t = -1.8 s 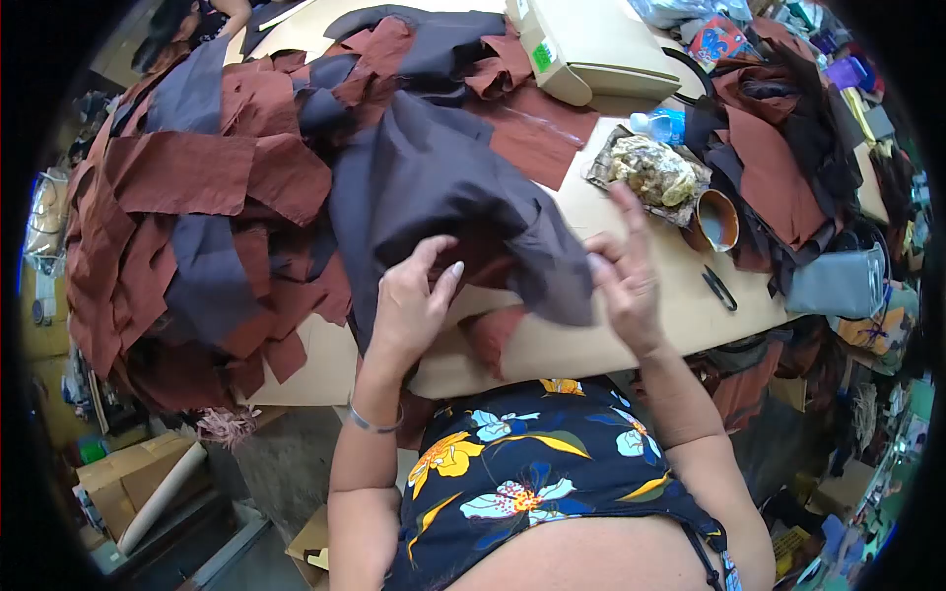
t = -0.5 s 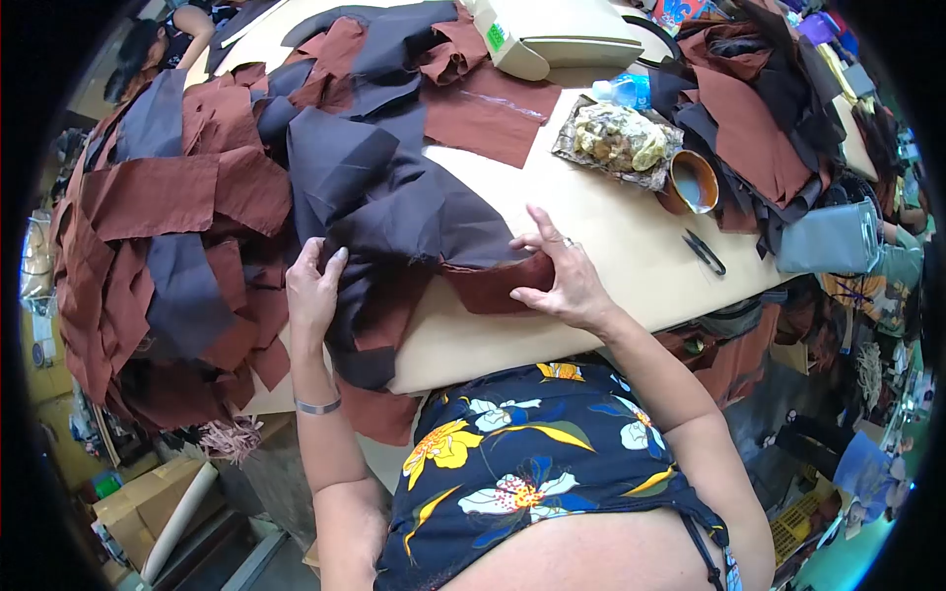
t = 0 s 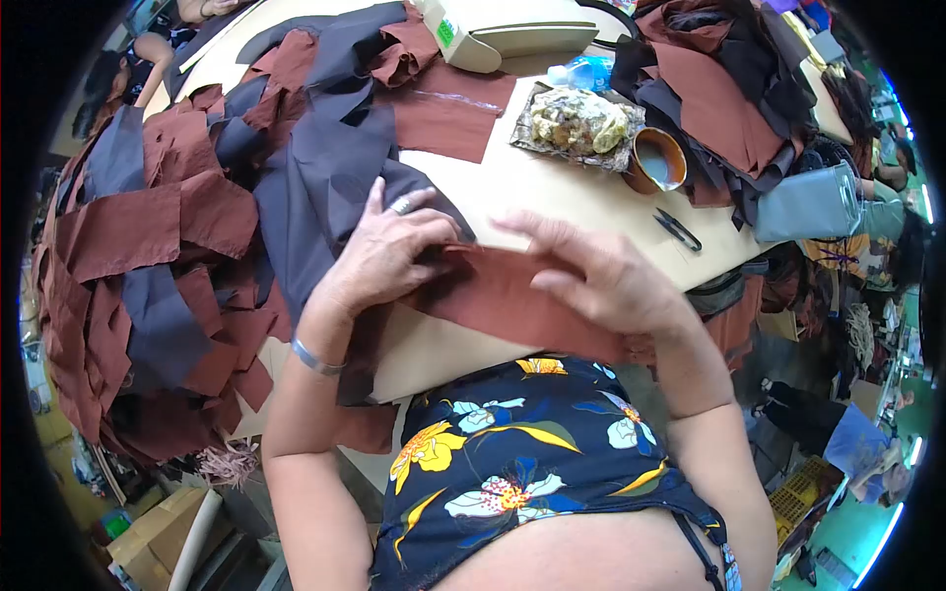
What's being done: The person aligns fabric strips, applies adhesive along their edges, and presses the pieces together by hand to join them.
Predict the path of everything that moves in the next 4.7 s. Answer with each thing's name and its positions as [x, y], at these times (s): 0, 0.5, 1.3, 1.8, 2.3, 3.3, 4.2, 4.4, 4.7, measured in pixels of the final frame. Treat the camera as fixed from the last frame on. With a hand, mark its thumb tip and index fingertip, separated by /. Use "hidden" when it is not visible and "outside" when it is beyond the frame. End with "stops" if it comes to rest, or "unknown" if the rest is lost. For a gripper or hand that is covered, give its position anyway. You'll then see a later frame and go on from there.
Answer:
navy and rust sewn fabric piece: [370, 251] [276, 248] [384, 255] [376, 243] stops
black thread snips: [678, 229] [678, 229] [678, 229] [678, 229] [711, 228] [642, 218] [697, 218] [696, 226] [694, 237]
left hand: [443, 264]/[448, 243] [180, 221]/[148, 187] [468, 305]/[491, 276] [480, 318]/[498, 287] [600, 243]/[612, 230] [603, 222]/[629, 193] [636, 334]/[666, 325] [601, 311]/[635, 290] [490, 306]/[516, 270]
right hand: [544, 286]/[495, 219] [380, 131]/[319, 102] [681, 196]/[670, 163] [693, 234]/[700, 204] [696, 251]/[703, 211] [635, 225]/[643, 204] [685, 224]/[706, 183] [660, 208]/[664, 169] [667, 197]/[671, 165]

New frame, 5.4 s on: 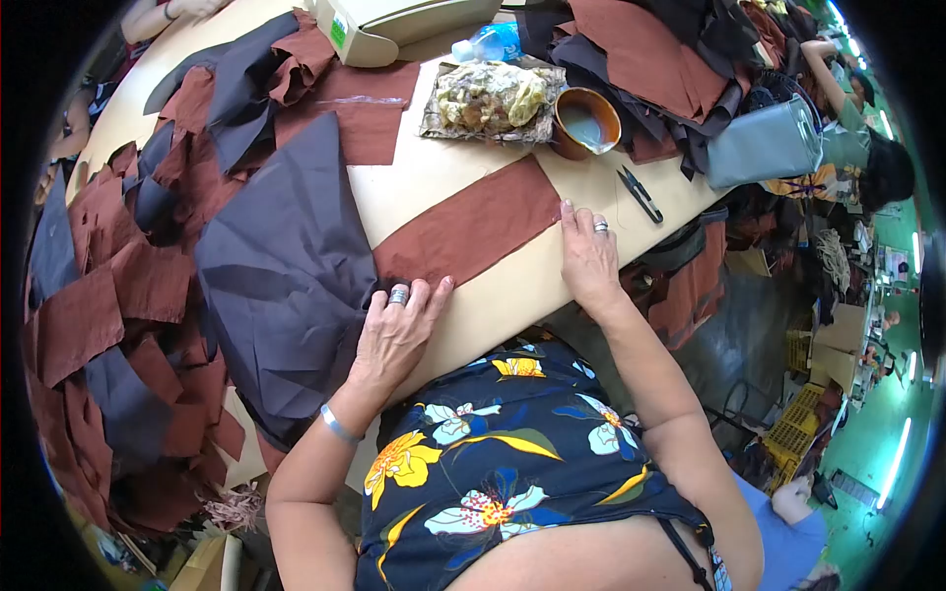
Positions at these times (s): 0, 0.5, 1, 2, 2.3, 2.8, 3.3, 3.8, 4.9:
navy and rust sewn fabric piece: [307, 266] [307, 266] [307, 266] [307, 266] [307, 266] [307, 266] [307, 266] [307, 266] [233, 267]
left hand: [422, 315]/[442, 278] [412, 321]/[431, 282] [412, 319]/[430, 282] [405, 326]/[417, 296] [403, 326]/[415, 297] [404, 333]/[405, 321] stops
right hand: [573, 241]/[567, 203] [568, 243]/[556, 206] [541, 262]/[517, 227] [599, 197]/[575, 183] [526, 282]/[499, 244] [526, 266]/[513, 228] [501, 282]/[482, 243] [447, 323]/[421, 294] [381, 345]/[377, 239]

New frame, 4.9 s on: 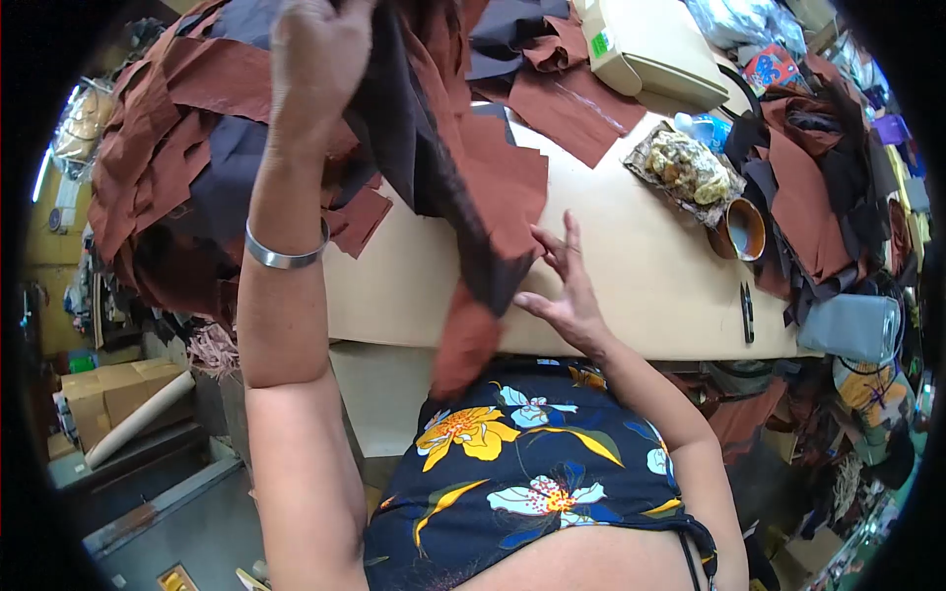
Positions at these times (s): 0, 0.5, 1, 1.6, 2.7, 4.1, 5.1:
navy and rust sewn fabric piece: [436, 148] [316, 140] [380, 168] [408, 224] [450, 207] stops
black thread snips: [746, 312] [746, 312] [746, 312] [746, 312] [749, 301] [696, 291] hidden
right hand: [518, 289]/[572, 210] [513, 262]/[532, 211] [629, 321]/[599, 310] [617, 305]/[596, 249] [750, 315]/[769, 282] [694, 309]/[715, 264] [740, 291]/[762, 263]

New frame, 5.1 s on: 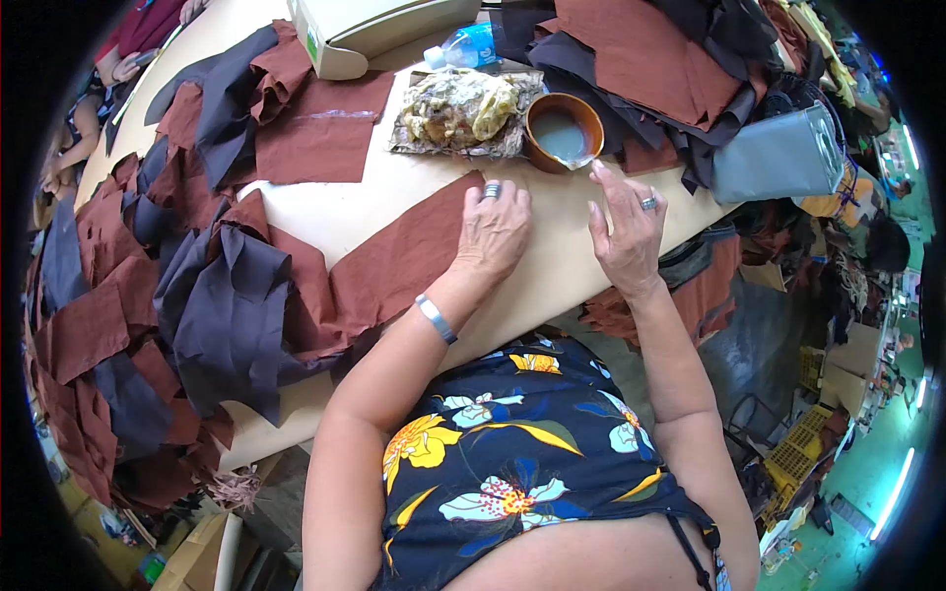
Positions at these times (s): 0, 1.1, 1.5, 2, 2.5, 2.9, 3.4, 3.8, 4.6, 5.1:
left hand: [518, 212]/[515, 208] [376, 342]/[376, 320] [367, 354]/[373, 334] [364, 364]/[365, 353] stops
right hand: [591, 207]/[596, 164] [538, 277]/[514, 247] [527, 279]/[518, 237] [514, 284]/[502, 250] [491, 299]/[463, 265] [453, 327]/[423, 301] [602, 177]/[579, 135] [582, 204]/[563, 188] [454, 322]/[430, 284] [401, 353]/[377, 325]

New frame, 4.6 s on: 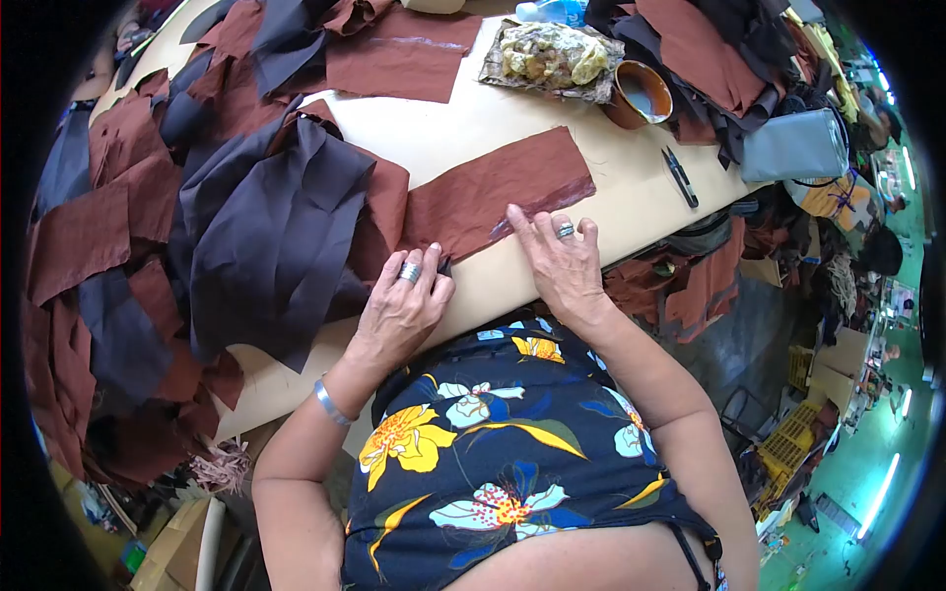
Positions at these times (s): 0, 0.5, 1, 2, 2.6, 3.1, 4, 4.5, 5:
navy and rust sewn fabric piece: [313, 229] [313, 229] [313, 229] [298, 226] [74, 157] hidden hidden hidden hidden
left hand: [431, 295]/[431, 280] [434, 294]/[432, 280] [434, 293]/[432, 282] [290, 279]/[304, 249] unknown
right hand: [537, 248]/[518, 207] [480, 277]/[456, 245] [480, 268]/[449, 251] [608, 212]/[596, 170] [603, 203]/[603, 162] [597, 206]/[597, 164] stops

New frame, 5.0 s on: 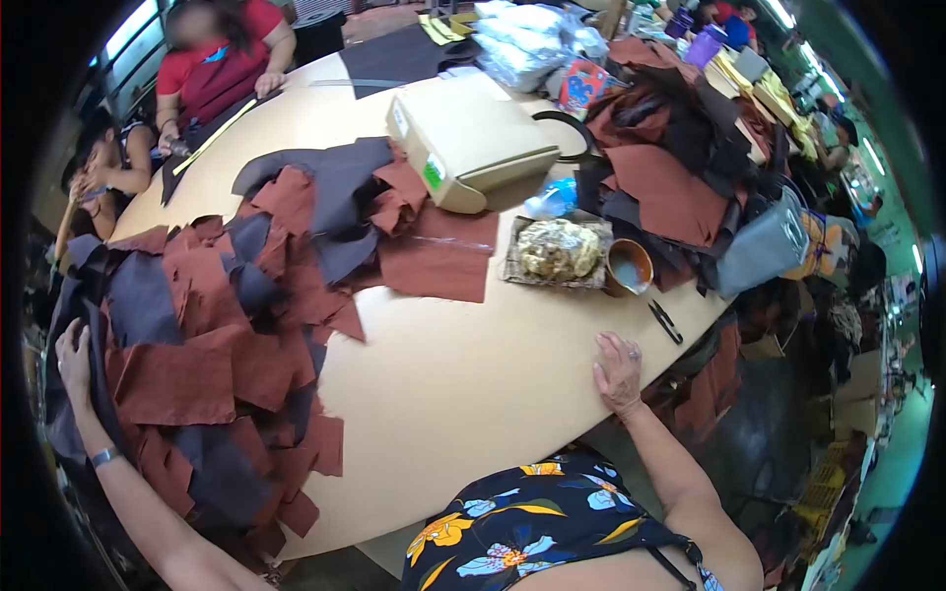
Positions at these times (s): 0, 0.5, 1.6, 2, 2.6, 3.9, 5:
navy and rust sewn fabric piece: [74, 340] [78, 382] stops
navy and rust sewn fabric piece: [709, 126] [709, 126] [720, 61] [568, 325] [424, 378] [450, 403] [436, 395]
left hand: [85, 327]/[76, 316] [388, 414]/[385, 395] [438, 426]/[429, 412] [498, 351]/[435, 312] [380, 516]/[380, 496] [491, 356]/[512, 323] [180, 476]/[168, 467]
right hand: [599, 368]/[601, 337] [625, 200]/[638, 161] [755, 2]/outside outside [556, 347]/[561, 314] [543, 322]/[533, 283] [582, 268]/[587, 210]

